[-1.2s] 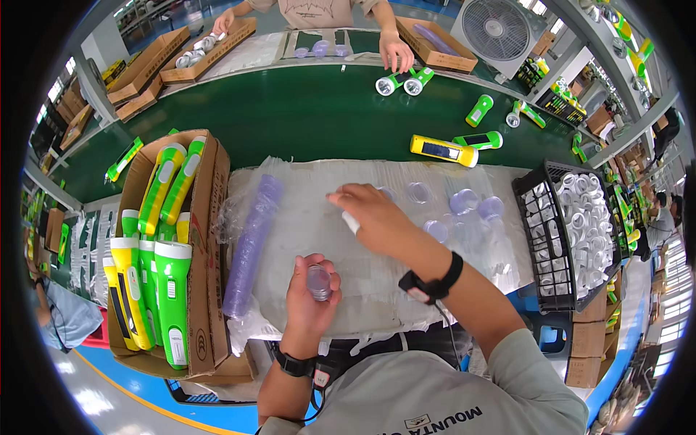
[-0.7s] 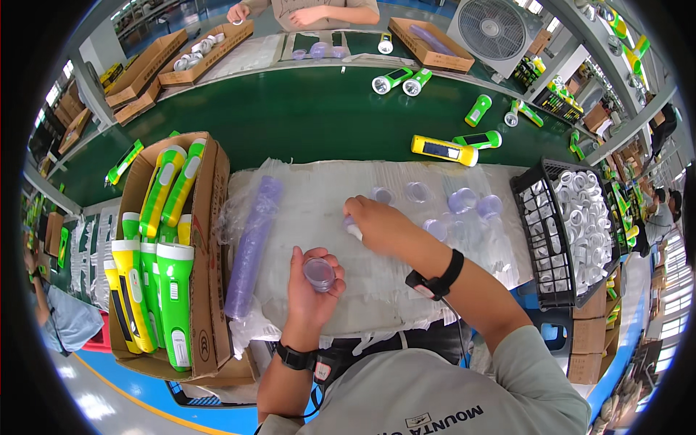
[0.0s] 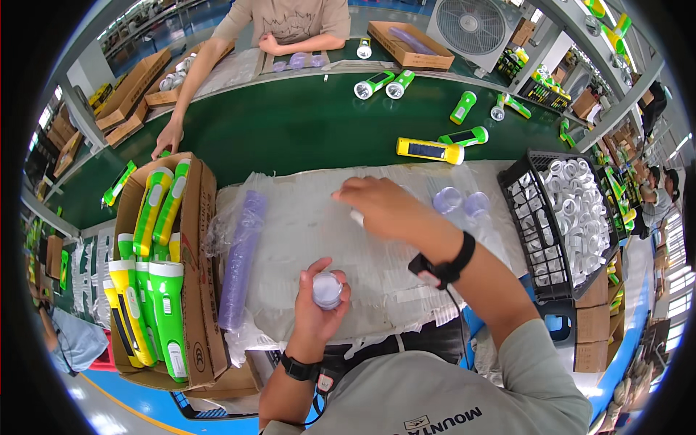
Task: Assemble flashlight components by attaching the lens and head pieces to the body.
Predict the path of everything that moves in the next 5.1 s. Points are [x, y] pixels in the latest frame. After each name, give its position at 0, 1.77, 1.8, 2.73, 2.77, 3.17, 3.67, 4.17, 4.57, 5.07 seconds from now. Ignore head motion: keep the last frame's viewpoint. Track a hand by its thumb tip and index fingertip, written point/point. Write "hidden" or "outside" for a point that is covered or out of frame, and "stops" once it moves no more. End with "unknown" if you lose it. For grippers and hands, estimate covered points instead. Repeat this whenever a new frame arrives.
stack of clear purple lenses: [326, 289] [336, 252] [337, 251] [345, 242] [345, 245] [354, 243] [347, 242] [347, 251] [344, 232] [341, 231]
left hand: [295, 269]/[325, 262] [322, 225]/[331, 218] [327, 227]/[335, 218] [354, 239]/[350, 217] [354, 240]/[350, 218] [351, 232]/[352, 214] [358, 243]/[354, 214] [349, 245]/[348, 219] [325, 210]/[322, 196] [331, 215]/[324, 191]
right hand: [357, 211]/[340, 196] [334, 256]/[330, 227] [337, 255]/[334, 226] [342, 259]/[338, 222] [342, 259]/[337, 223] [343, 261]/[341, 229] [342, 263]/[337, 222] [339, 262]/[328, 229] [344, 246]/[337, 213] [350, 237]/[334, 193]

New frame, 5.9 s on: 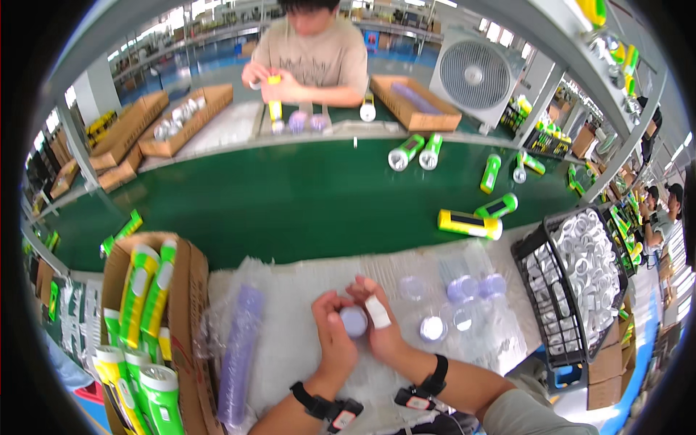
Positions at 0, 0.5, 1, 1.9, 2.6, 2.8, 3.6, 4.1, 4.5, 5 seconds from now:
stack of clear purple lenses: [352, 321] [345, 318] [342, 312] [345, 313] [356, 313] [356, 313] [357, 313] [365, 310] [358, 300] [364, 294]
left hand: [331, 318]/[336, 291] [342, 306]/[339, 289] [329, 290]/[343, 297] [331, 291]/[343, 290] [342, 294]/[355, 290] [339, 292]/[353, 290] [344, 294]/[354, 287] [352, 289]/[361, 284] [366, 289]/[368, 283] [371, 285]/[369, 276]
right hand: [371, 299]/[359, 277] [376, 296]/[365, 279] [351, 295]/[342, 280] [344, 308]/[344, 281] [360, 304]/[354, 276] [357, 305]/[355, 277] [349, 309]/[357, 276] [354, 306]/[362, 273] [402, 290]/[407, 263] [422, 278]/[417, 259]

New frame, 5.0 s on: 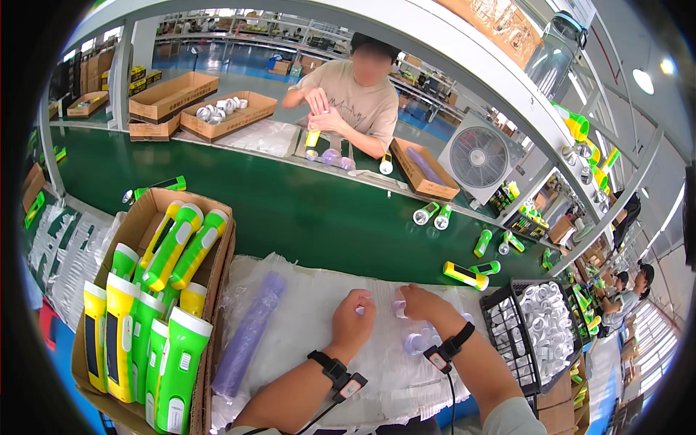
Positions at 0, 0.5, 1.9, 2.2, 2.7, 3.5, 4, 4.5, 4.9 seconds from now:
clear round lens: [401, 310] [395, 309] [367, 292] [374, 302] [349, 297] [358, 294] [356, 298] [359, 299] [366, 298]
left hand: [369, 302]/[368, 295] [364, 299]/[365, 292] [384, 304]/[360, 272] [391, 311]/[368, 277] [359, 305]/[352, 274] [372, 313]/[352, 271] [377, 313]/[360, 277] [368, 309]/[361, 276] [367, 310]/[365, 279]
right hand: [405, 309]/[403, 294] [398, 316]/[400, 306] [369, 291]/[366, 271] [381, 293]/[366, 282] [360, 287]/[349, 276] [369, 292]/[362, 299] [368, 298]/[362, 308] [371, 294]/[372, 295] [380, 295]/[387, 297]

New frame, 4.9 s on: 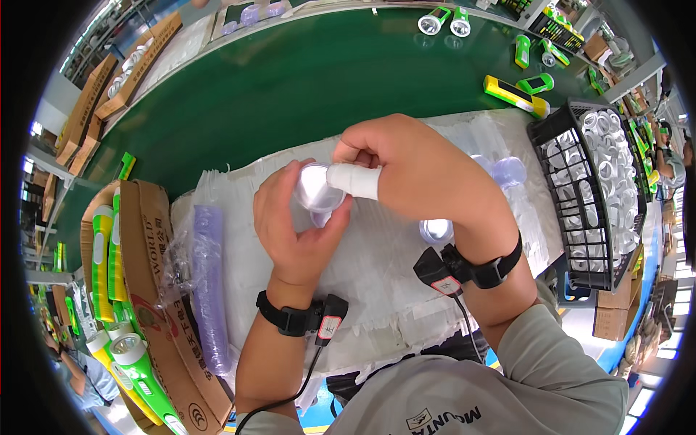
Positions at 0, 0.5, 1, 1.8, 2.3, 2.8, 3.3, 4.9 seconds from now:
clear round lens: [320, 187] [324, 187] [353, 182] [368, 187] stops
left hand: [338, 199]/[299, 162] [343, 206]/[299, 168] [237, 196]/[250, 161] [247, 197]/[268, 176] outside/[203, 428] unknown
right hand: [333, 181]/[353, 175] [339, 174]/[354, 174] [367, 173]/[377, 169] [391, 179]/[403, 181] outside/[263, 389] outside outside unknown

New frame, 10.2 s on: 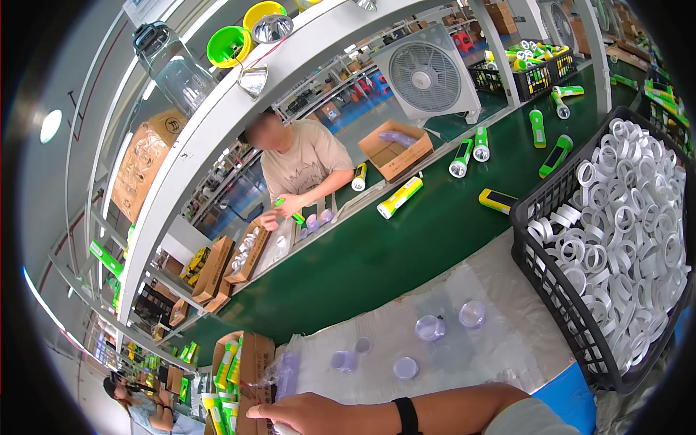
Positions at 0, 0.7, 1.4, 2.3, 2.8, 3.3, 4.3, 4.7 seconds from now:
green and yellow flashlight: hidden hidden hidden [335, 416] [325, 417] [328, 429] stops
white flashlight head ring: hidden hidden [308, 431] [361, 400] [368, 411] [374, 423] [372, 430] [399, 425]
left hand: outside/[314, 430] outside [351, 429]/[344, 410] [359, 419]/[349, 402] [343, 422]/[318, 398] outside/[325, 412] outside/[312, 423] outside/[303, 428]
right hand: [282, 426]/[253, 416] outside outside/[300, 429] [339, 418]/[313, 410] [344, 427]/[316, 417] outside/[321, 429] outside/[331, 431] [426, 425]/[395, 415]

